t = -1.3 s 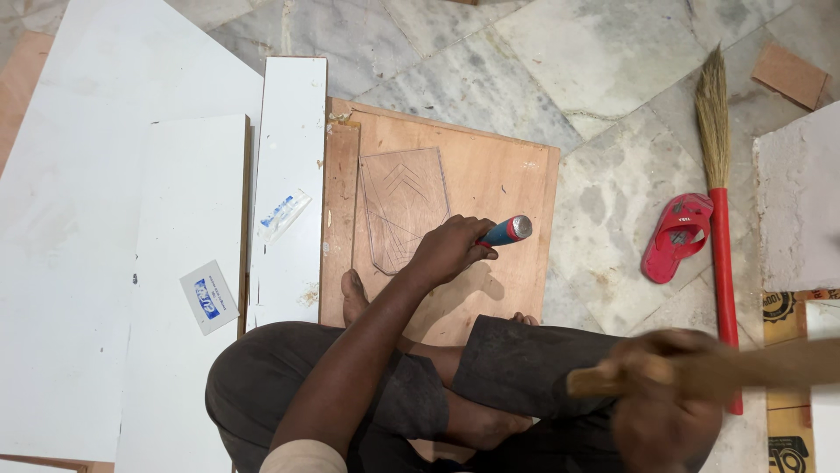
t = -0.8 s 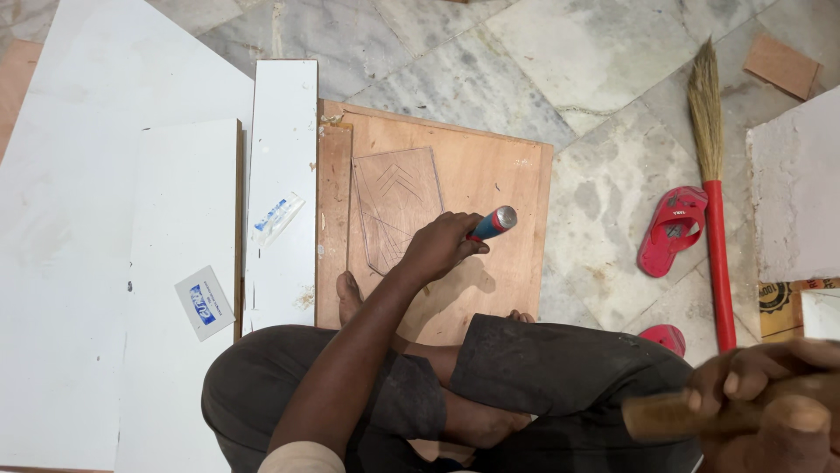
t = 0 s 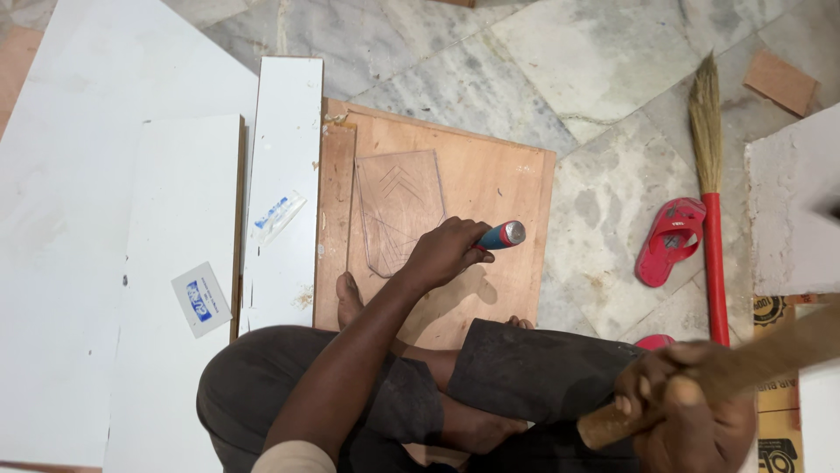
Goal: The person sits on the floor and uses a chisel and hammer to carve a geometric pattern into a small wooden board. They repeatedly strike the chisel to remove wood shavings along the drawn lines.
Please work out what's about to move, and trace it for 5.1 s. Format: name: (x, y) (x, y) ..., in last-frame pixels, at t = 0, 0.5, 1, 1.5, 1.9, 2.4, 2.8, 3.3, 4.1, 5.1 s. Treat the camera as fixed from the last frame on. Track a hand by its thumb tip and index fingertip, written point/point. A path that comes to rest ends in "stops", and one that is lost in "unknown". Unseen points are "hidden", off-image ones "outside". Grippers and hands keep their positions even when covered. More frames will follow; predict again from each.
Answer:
chisel with blue and red handle: (486, 240) (487, 239) (493, 240) (492, 239) (489, 240) (480, 234) (424, 168) (436, 177) (479, 201) (492, 220)
ball-peen hammer with wooden handle: (761, 357) (662, 292) (644, 284) (574, 306) (779, 425) (552, 330) (546, 325) (473, 337) (491, 343) (491, 343)
left hand: (494, 259)/(487, 239) (498, 260)/(489, 240) (499, 261)/(492, 240) (498, 260)/(493, 238) (495, 259)/(490, 239) (489, 250)/(483, 237) (389, 155)/(415, 152) (388, 150)/(422, 143) (439, 186)/(462, 175) (457, 209)/(474, 209)
right hand: (687, 379)/(677, 364) (614, 339)/(609, 329) (604, 347)/(599, 336) (562, 353)/(559, 347) (776, 412)/(751, 386) (546, 344)/(535, 346) (539, 335)/(527, 339) (480, 338)/(483, 322) (592, 253)/(577, 234) (621, 246)/(602, 239)

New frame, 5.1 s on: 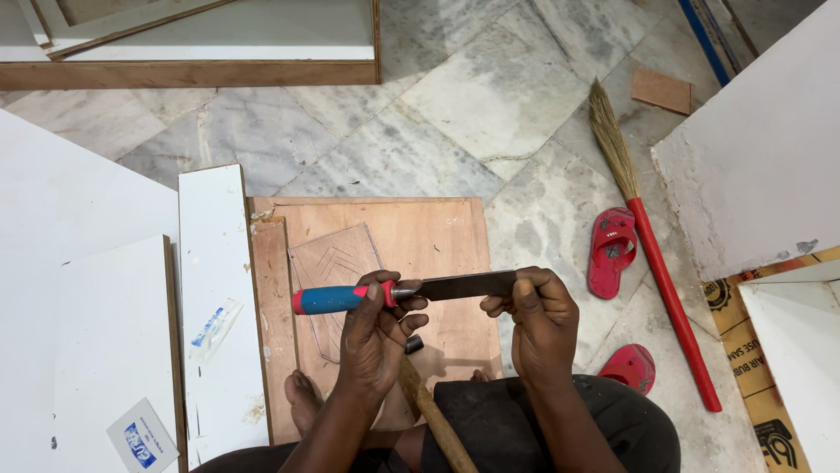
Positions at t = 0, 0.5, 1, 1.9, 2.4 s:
chisel with blue and red handle: (407, 289) (400, 287) (400, 292) (350, 267) (403, 290)
ball-peen hammer with wooden handle: (434, 417) (434, 417) (434, 417) (460, 422) (493, 351)
left hand: (371, 287)/(391, 281) (364, 278)/(389, 276) (363, 272)/(393, 283) (377, 263)/(360, 266) (418, 298)/(406, 284)
right hand: (526, 284)/(510, 280) (520, 274)/(498, 277) (505, 297)/(479, 284) (423, 402)/(428, 360) (483, 302)/(481, 301)

